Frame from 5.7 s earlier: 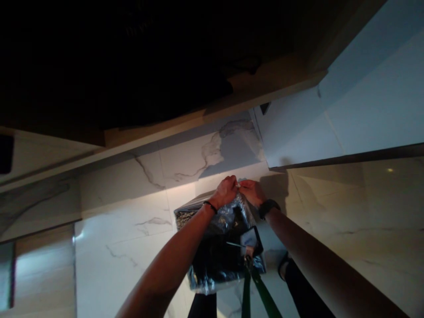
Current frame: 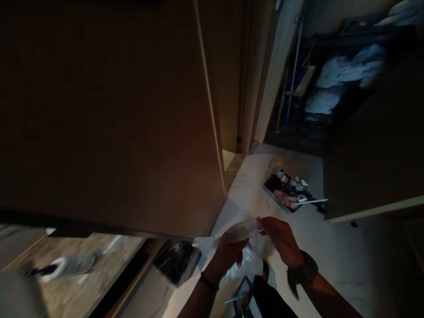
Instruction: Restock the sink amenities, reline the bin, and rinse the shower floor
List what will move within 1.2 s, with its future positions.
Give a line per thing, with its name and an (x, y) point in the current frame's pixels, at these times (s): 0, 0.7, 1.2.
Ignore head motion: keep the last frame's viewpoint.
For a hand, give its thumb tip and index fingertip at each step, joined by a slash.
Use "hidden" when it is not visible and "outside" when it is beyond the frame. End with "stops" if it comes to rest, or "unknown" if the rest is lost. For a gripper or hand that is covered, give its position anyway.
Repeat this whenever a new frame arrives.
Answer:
translucent white plastic bag: (241, 247) (277, 162) (257, 120)
left hand: (249, 239)/(252, 241) (278, 149)/(274, 158) (262, 111)/(259, 115)
right hand: (258, 220)/(256, 226) (280, 144)/(280, 150) (263, 107)/(263, 114)

